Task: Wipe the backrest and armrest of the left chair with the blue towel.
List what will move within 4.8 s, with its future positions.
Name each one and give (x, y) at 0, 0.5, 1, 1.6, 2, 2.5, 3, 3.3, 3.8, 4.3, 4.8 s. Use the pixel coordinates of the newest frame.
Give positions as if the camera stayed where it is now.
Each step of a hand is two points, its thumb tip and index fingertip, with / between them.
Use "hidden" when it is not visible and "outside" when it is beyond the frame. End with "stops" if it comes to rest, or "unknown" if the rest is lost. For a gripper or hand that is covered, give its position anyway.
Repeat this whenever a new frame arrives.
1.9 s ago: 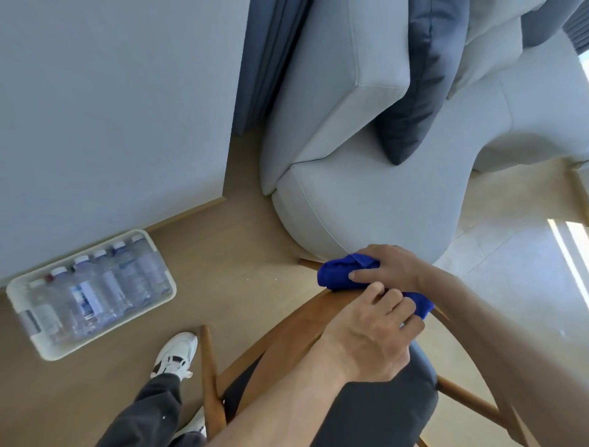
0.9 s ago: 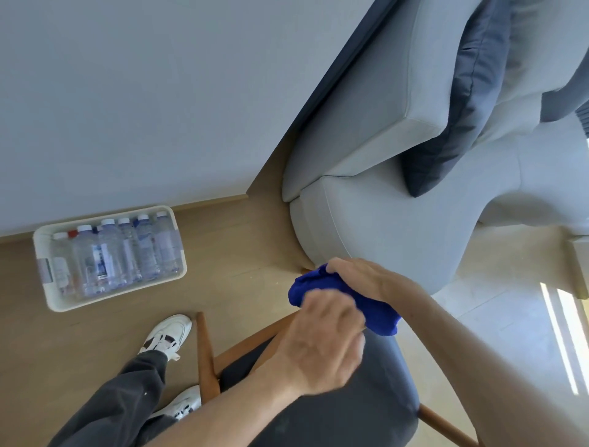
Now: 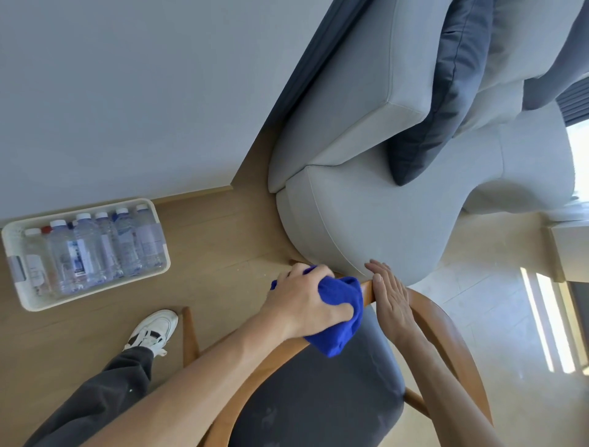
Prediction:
blue towel: (327, 306) (320, 309) (288, 343) (334, 305) (246, 389) outside (231, 423) outside outside outside outside
left hand: (349, 308)/(337, 286) (358, 316)/(337, 279) (309, 361)/(295, 309) (365, 311)/(351, 274) (264, 397)/(247, 348) outside (248, 424)/(227, 384) outside outside outside outside
right hand: (380, 274)/(362, 263) (368, 275)/(379, 250) (373, 271)/(374, 251) (375, 273)/(376, 253) (327, 293)/(316, 265) (310, 306)/(308, 274) (310, 309)/(310, 271) (308, 309)/(310, 272) outside outside outside

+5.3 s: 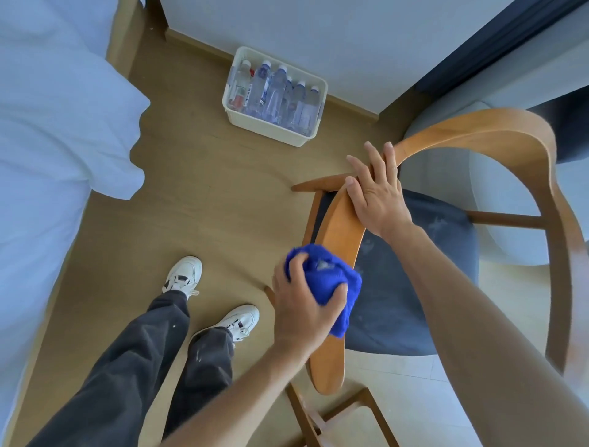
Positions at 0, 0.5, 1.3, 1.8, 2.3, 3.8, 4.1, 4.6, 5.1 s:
blue towel: (323, 286) (325, 295) (354, 225) (495, 266) hidden hidden hidden hidden hidden
left hand: (342, 285)/(309, 254) (340, 287)/(311, 259) (317, 209)/(358, 181) (448, 237)/(502, 200) unknown
right hand: (349, 176)/(349, 156) (367, 216)/(367, 194) (349, 241)/(381, 219) (535, 275)/(576, 269) unknown

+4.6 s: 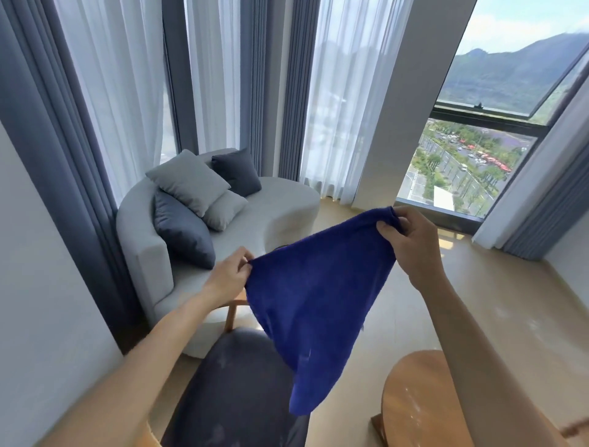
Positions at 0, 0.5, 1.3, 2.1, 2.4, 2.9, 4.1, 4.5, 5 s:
blue towel: (318, 290) (302, 269) (292, 298) (279, 356) (287, 328) (328, 341) (306, 323) (309, 299) (286, 335)
left hand: (247, 265)/(254, 266) (231, 225)/(231, 231) (220, 243)/(221, 252) (278, 288)/(283, 289) (280, 284)/(286, 281) (282, 302)/(288, 299) (270, 262)/(274, 266) (273, 257)/(277, 263) (313, 275)/(318, 270)
right hand: (380, 221)/(377, 215) (388, 243)/(386, 237) (379, 261)/(376, 258) (298, 295)/(295, 300) (313, 293)/(302, 288) (350, 278)/(335, 276) (355, 278)/(346, 276) (359, 272)/(348, 270) (304, 287)/(302, 264)

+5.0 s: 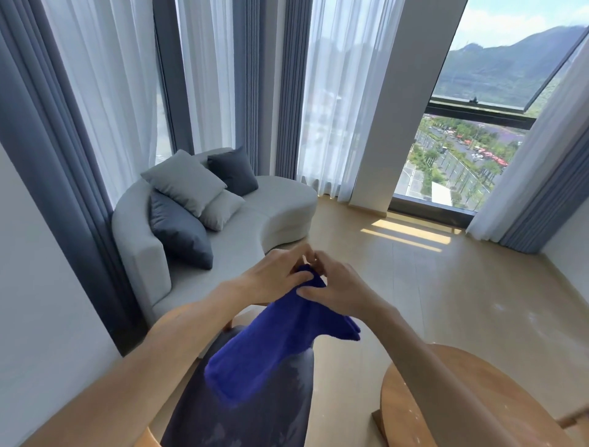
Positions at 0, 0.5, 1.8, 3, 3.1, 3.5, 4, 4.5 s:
blue towel: (281, 332) (321, 318) (303, 312) (329, 334) (331, 333) (331, 328) (305, 323) (313, 324)
left hand: (307, 271)/(312, 266) (295, 293)/(304, 280) (248, 279)/(244, 288) (298, 335)/(305, 300) (304, 347)/(310, 323) (310, 330)/(307, 312) (292, 289)/(284, 294) (292, 302)/(298, 294)
right hand: (297, 283)/(296, 260) (317, 264)/(307, 262) (379, 279)/(376, 280) (346, 299)/(330, 296) (350, 300)/(335, 293) (353, 299)/(343, 291) (323, 308)/(317, 305) (321, 311)/(324, 295)

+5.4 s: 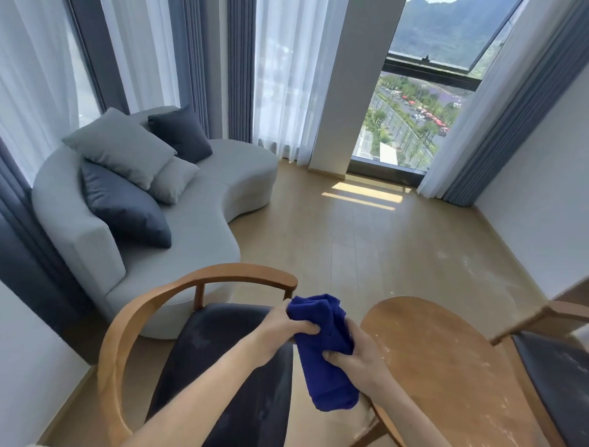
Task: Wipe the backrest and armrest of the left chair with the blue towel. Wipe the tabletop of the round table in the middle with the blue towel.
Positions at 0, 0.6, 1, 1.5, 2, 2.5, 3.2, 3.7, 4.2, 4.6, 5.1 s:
blue towel: (323, 350) (436, 416) outside (541, 431) (510, 391) (470, 380) (468, 343) (466, 389) (490, 340) (504, 410) (511, 368)
left hand: (323, 330)/(314, 306) (432, 373)/(422, 358) (568, 440)/(558, 425) (513, 396)/(521, 391) (483, 365)/(484, 359) (439, 390)/(428, 367) (440, 377)/(427, 363) stops
right hand: (324, 351)/(326, 322) (440, 423)/(433, 390) outside (545, 436)/(530, 413) (522, 394)/(507, 381) (471, 402)/(471, 376) (471, 353)/(461, 336) (462, 394)/(452, 385) (491, 346)/(485, 331) (507, 423)/(495, 409) (505, 372)/(506, 357)

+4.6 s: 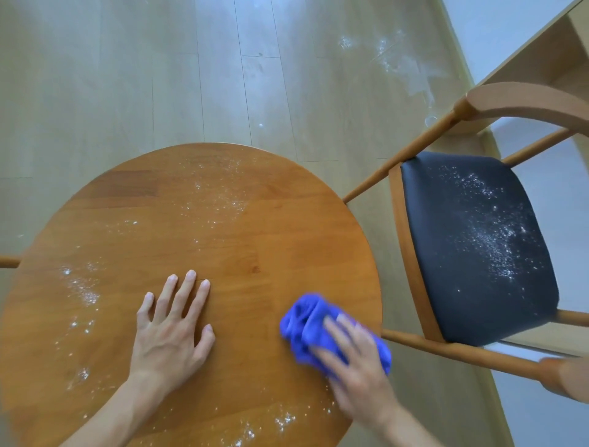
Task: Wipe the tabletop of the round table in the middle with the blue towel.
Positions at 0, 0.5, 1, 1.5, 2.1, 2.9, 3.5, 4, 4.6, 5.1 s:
blue towel: (329, 339) (365, 250) (294, 427) (319, 356) (243, 400) (271, 314) (271, 300) (276, 203) (219, 199) (172, 207)
left hand: (208, 326)/(201, 290) (209, 325)/(200, 287) (209, 321)/(203, 279) (210, 319)/(205, 275) (208, 320)/(204, 276) (198, 313)/(199, 277) (296, 332)/(297, 290) (295, 217)/(299, 188) (246, 213)/(242, 185) (187, 228)/(186, 196)
right hand: (327, 365)/(312, 345) (354, 258)/(361, 231) (265, 444)/(276, 412) (314, 369)/(314, 344) (249, 410)/(234, 399) (246, 324)/(261, 295) (320, 295)/(326, 274) (317, 295)/(325, 271) stops

